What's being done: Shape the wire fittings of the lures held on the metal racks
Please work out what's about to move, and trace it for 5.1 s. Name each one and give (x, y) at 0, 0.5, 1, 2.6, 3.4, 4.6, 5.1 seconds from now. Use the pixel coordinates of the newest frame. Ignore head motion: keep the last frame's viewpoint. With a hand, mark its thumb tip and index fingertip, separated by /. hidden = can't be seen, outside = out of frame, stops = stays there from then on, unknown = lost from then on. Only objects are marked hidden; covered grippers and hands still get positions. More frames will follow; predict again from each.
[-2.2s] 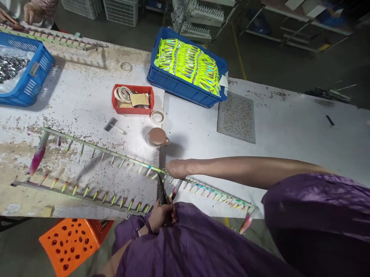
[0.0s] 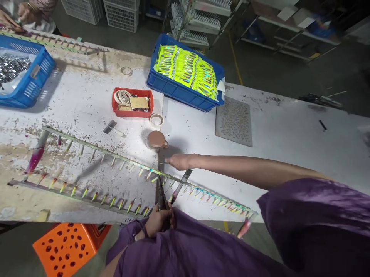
small orange-handled pliers: (165, 162) (168, 172) (167, 170) (168, 170) (169, 174) (168, 172) (166, 169)
right hand: (174, 166)/(173, 169) (173, 181)/(176, 185) (171, 174)/(175, 175) (174, 171)/(173, 172) (178, 180)/(176, 181) (176, 178)/(176, 179) (169, 165)/(170, 168)

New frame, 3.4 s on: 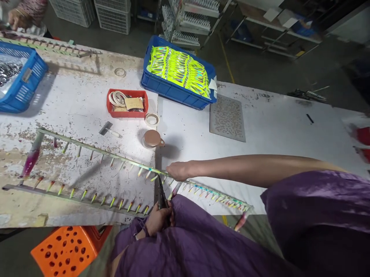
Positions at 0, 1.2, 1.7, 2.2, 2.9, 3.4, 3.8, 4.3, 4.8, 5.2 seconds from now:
right hand: (175, 177)/(174, 178) (173, 176)/(173, 176) (166, 163)/(167, 166) unknown

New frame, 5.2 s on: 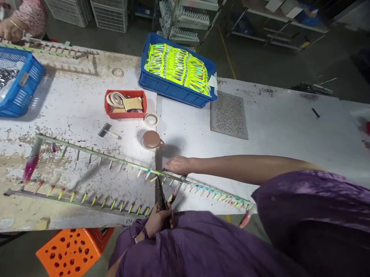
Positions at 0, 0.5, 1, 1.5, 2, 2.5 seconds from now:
right hand: (169, 168)/(168, 169) (168, 165)/(167, 167) (169, 166)/(167, 168) (169, 164)/(167, 167) (171, 169)/(167, 170) (163, 161)/(164, 164)

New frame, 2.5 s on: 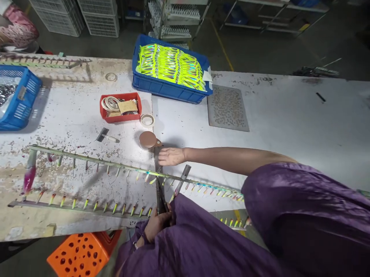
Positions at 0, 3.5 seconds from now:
long metal lure rack: (175, 195) (162, 197)
black long-nose pliers: (161, 199) (186, 154)
left hand: (173, 215)/(170, 213) (136, 191)/(136, 190)
right hand: (162, 161)/(163, 164) (187, 158)/(189, 157)

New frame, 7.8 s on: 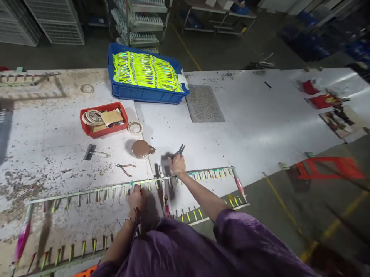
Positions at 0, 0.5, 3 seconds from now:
black long-nose pliers: (178, 152) (181, 158) (157, 184)
right hand: (166, 159)/(170, 158) (178, 158)/(178, 162) (165, 190)/(164, 185)

